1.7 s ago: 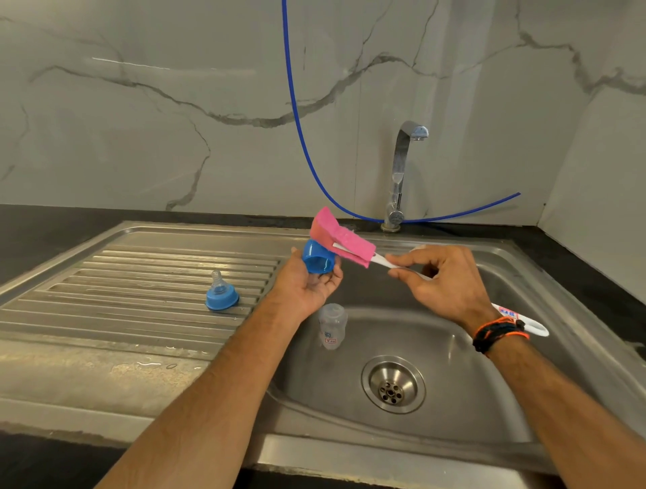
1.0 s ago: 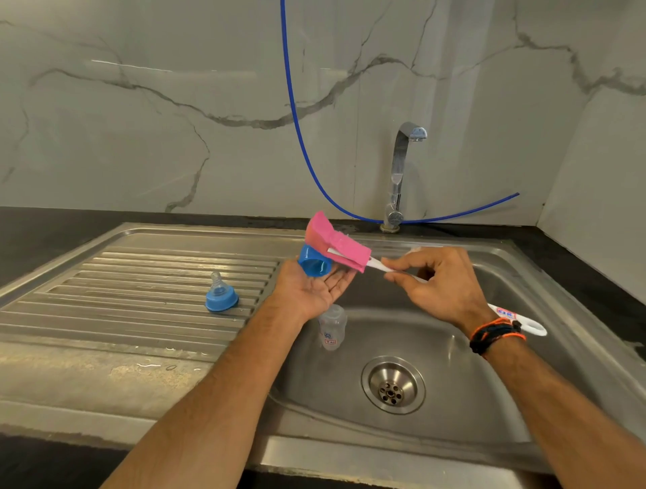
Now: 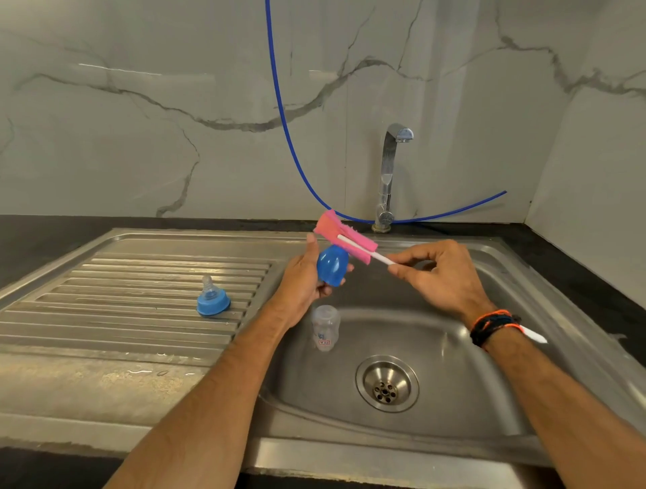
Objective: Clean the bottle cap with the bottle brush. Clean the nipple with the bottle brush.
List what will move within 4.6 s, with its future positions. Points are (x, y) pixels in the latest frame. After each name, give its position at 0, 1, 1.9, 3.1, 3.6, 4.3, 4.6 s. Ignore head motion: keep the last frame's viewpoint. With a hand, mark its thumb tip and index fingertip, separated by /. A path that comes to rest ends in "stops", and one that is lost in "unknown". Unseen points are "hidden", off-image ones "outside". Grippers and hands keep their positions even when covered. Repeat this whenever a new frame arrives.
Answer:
bottle brush with pink sponge head and white handle: (348, 238) (365, 255) (348, 271) (341, 249) (356, 261) (371, 272) (373, 282)
dark blue bottle cap: (332, 265) (316, 341) (315, 375) stops
clear nipple with light blue ring: (212, 298) (212, 298) (212, 298) (297, 262) (323, 261) (351, 274) (354, 280)
left hand: (312, 237)/(345, 257) (331, 360)/(325, 331) (329, 339)/(322, 314) (290, 249)/(298, 256) (323, 251)/(329, 247) (349, 266)/(356, 258) (354, 268)/(360, 266)
right hand: (390, 268)/(386, 257) (400, 279)/(399, 273) (381, 291)/(379, 286) (371, 265)/(371, 253) (389, 266)/(387, 268) (357, 272)/(362, 261) (360, 281)/(358, 275)

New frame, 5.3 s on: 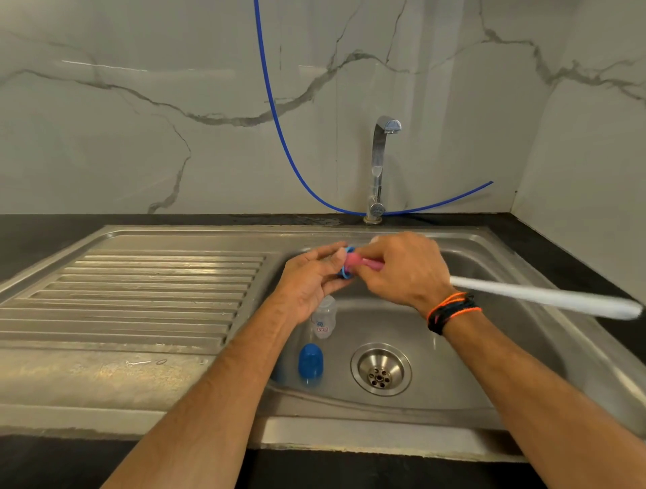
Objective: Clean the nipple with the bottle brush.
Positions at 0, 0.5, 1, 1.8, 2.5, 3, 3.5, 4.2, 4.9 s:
bottle brush with pink sponge head and white handle: (363, 262) (360, 265) (374, 236) (364, 244) (367, 230) (364, 232) (373, 241) (344, 244) (366, 241)
clear nipple with light blue ring: (346, 262) (344, 261) (343, 256) (335, 247) (333, 234) (349, 252) (352, 259) (339, 258) (336, 237)
left hand: (345, 254)/(349, 247) (344, 243)/(351, 253) (356, 268)/(342, 249) (343, 256)/(330, 234) (330, 239)/(332, 236) (336, 243)/(346, 242) (354, 263)/(348, 246) (345, 260)/(338, 249) (346, 253)/(326, 231)
right hand: (351, 261)/(357, 264) (354, 268)/(360, 263) (370, 244)/(374, 218) (359, 250)/(354, 229) (360, 239)/(364, 208) (365, 244)/(357, 214) (375, 255)/(363, 225) (357, 265)/(344, 237) (366, 249)/(364, 247)

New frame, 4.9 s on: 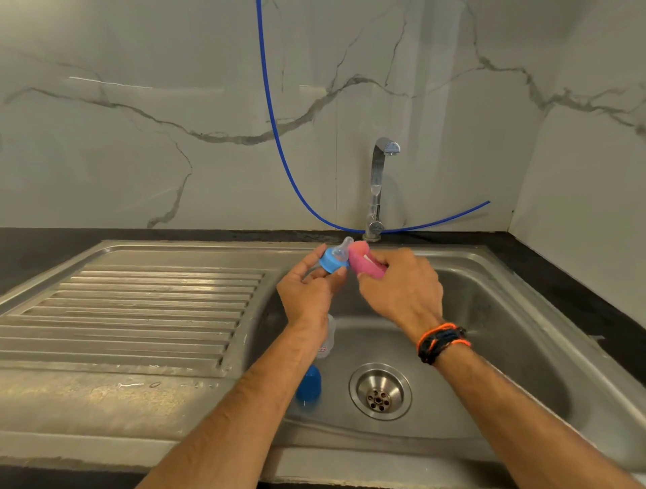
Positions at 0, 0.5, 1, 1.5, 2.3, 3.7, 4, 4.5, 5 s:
bottle brush with pink sponge head and white handle: (365, 261) (349, 270) (352, 276) (358, 267) (359, 278) (373, 288) (378, 288) (464, 249) (508, 227)
clear nipple with light blue ring: (335, 256) (322, 259) (326, 260) (334, 264) (334, 276) (344, 393) (342, 387) stops
left hand: (345, 273)/(326, 250) (338, 273)/(316, 256) (341, 275)/(320, 257) (346, 278)/(327, 261) (345, 291)/(332, 270) (350, 399)/(346, 371) (367, 380)/(356, 343) (455, 318)/(427, 294) (475, 312)/(444, 282)
right hand: (365, 269)/(363, 267) (347, 278)/(346, 272) (351, 284)/(347, 275) (356, 279)/(351, 272) (360, 291)/(356, 276) (377, 292)/(376, 283) (380, 296)/(379, 283) (469, 266)/(468, 265) (514, 248)/(516, 233)

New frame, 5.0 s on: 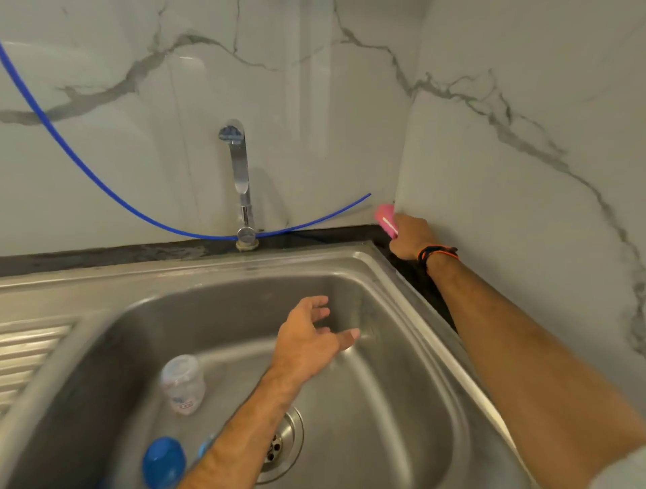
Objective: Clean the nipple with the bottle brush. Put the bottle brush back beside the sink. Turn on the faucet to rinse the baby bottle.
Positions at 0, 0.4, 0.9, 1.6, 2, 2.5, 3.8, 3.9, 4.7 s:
clear baby bottle: (184, 383) (184, 383) (184, 383) (209, 356) (245, 321) (251, 310) stops
left hand: (358, 330)/(326, 295) (351, 325)/(319, 293) (262, 345)/(239, 315) (218, 355)/(212, 325) (247, 313)/(236, 305) (251, 306)/(243, 306) (249, 317)/(240, 292) (249, 317)/(238, 294) (251, 310)/(237, 292)
right hand: (395, 243)/(397, 226) (383, 248)/(388, 227) (287, 303)/(295, 287) (265, 306)/(274, 278) (232, 240)/(250, 217) (231, 236)/(244, 214) (277, 297)/(286, 284) (278, 300)/(284, 286) (285, 297)/(285, 287)

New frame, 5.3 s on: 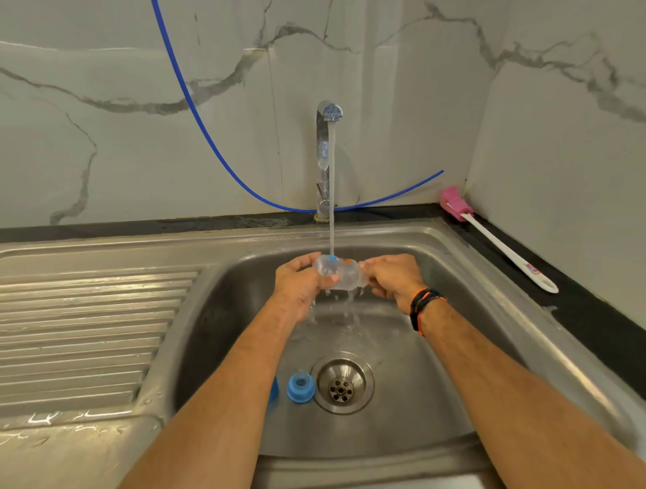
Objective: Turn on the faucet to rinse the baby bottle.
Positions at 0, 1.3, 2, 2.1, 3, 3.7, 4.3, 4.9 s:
clear baby bottle: (340, 273) (340, 272) (312, 274) (313, 273) (323, 274) (342, 270) (344, 268) (333, 265)
left hand: (339, 279)/(328, 258) (336, 280)/(325, 255) (303, 283)/(299, 260) (305, 284)/(303, 260) (316, 282)/(309, 264) (338, 271)/(343, 251) (343, 272)/(339, 244) (314, 262)/(318, 266)
right hand: (360, 264)/(361, 264) (358, 266)/(357, 265) (336, 272)/(331, 259) (337, 267)/(331, 256) (349, 272)/(338, 269) (338, 283)/(342, 280) (345, 278)/(341, 278) (329, 269)/(343, 258)

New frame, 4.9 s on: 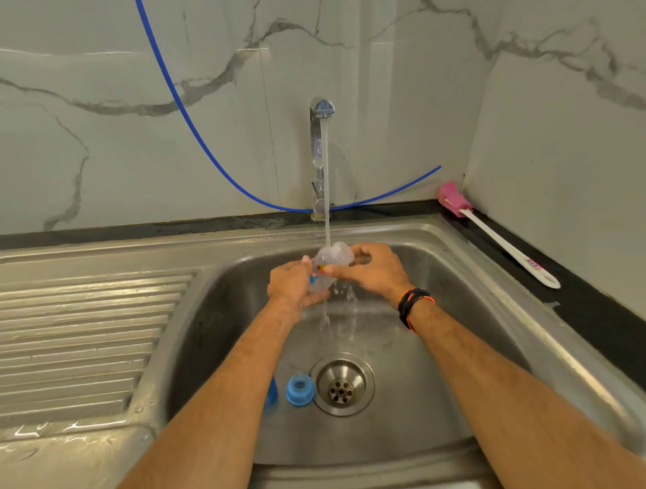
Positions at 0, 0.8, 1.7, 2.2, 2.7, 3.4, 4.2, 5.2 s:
clear baby bottle: (329, 265) (333, 285) (336, 290) (333, 285) (352, 280) (323, 331) (328, 286) (333, 290)
left hand: (310, 262)/(315, 266) (307, 278)/(313, 280) (312, 276)/(313, 279) (313, 275)/(321, 285) (315, 277)/(324, 299) (331, 315)/(321, 312) (317, 286)/(330, 295) (315, 283)/(325, 291)
right hand: (325, 269)/(340, 258) (324, 290)/(333, 266) (328, 294)/(335, 272) (329, 291)/(334, 268) (345, 292)/(347, 263) (367, 316)/(367, 280) (318, 304)/(331, 281) (323, 296)/(335, 276)

